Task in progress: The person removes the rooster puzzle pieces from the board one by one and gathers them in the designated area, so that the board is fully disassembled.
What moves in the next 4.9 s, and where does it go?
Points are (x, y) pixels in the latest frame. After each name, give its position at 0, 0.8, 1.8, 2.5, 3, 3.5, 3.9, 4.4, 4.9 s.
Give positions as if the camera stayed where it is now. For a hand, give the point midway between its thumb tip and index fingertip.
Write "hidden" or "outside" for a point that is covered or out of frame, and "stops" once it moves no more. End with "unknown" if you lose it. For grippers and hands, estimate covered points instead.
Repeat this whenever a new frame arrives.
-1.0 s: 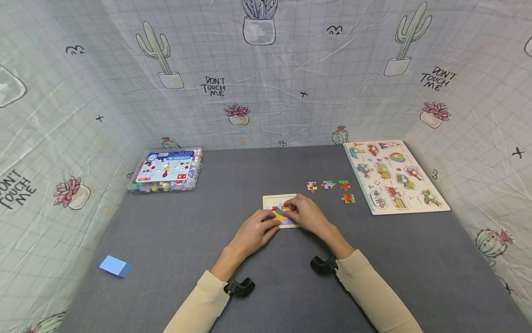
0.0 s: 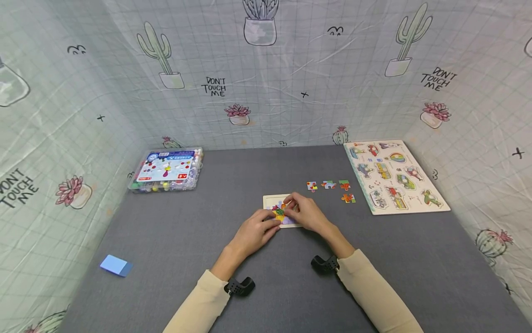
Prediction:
green multicolored puzzle piece: (281, 209) (284, 206) (299, 199) (319, 194) (330, 197) (331, 198) (332, 198) (332, 197) hidden
right hand: (283, 208) (286, 204) (301, 198) (323, 193) (333, 195) (334, 198) (331, 201) (331, 200) (322, 193)

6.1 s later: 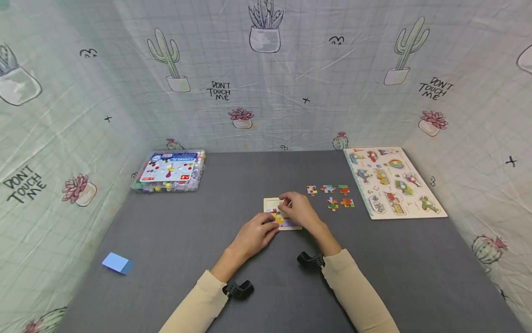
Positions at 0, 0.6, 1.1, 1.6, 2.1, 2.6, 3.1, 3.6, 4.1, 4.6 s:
blue, red and yellow puzzle piece: (274, 211) (272, 211) (272, 211) (273, 211) (273, 211) (273, 211) (274, 210) (282, 204) (302, 199) (312, 198)
right hand: (278, 203) (276, 213) (276, 213) (275, 213) (276, 214) (276, 213) (276, 211) (286, 203) (307, 200) (317, 198)

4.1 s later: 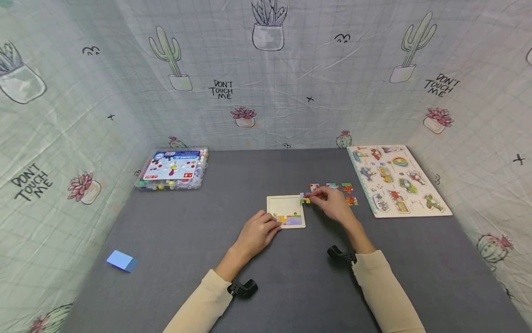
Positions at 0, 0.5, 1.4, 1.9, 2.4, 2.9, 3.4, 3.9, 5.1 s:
blue, red and yellow puzzle piece: (305, 198) (315, 197) (321, 200) (319, 202) stops
right hand: (310, 199) (320, 196) (326, 199) (324, 201) (321, 202) (316, 203) (317, 201) (309, 203) (295, 216)

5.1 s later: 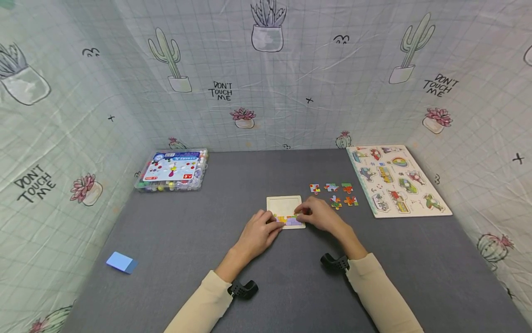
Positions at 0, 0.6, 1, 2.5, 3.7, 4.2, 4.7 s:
purple and green corner puzzle piece: (295, 221) (296, 222) (295, 221) (305, 212) (331, 201) (341, 203) (353, 214)
right hand: (295, 216) (294, 217) (294, 215) (306, 211) (332, 197) (345, 201) (356, 210)

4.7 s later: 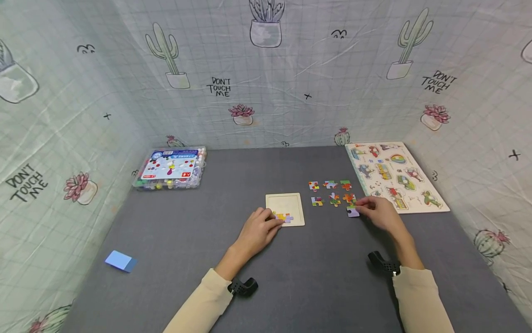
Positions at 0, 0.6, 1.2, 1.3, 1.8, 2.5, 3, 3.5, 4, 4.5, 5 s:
right hand: (356, 207) (359, 209) (357, 214) (357, 214) (350, 203) (316, 197) (301, 205) (290, 213) (285, 220) stops

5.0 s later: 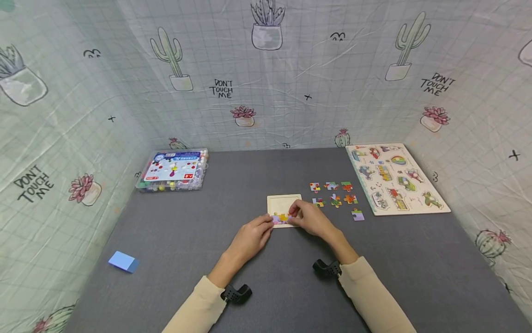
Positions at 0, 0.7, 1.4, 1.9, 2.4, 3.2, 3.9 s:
yellow and purple puzzle piece: (284, 218) (285, 219) (286, 216) (294, 213) (308, 211) (331, 209) (339, 214)
right hand: (288, 218) (287, 217) (290, 216) (298, 213) (311, 208) (336, 205) (344, 212)

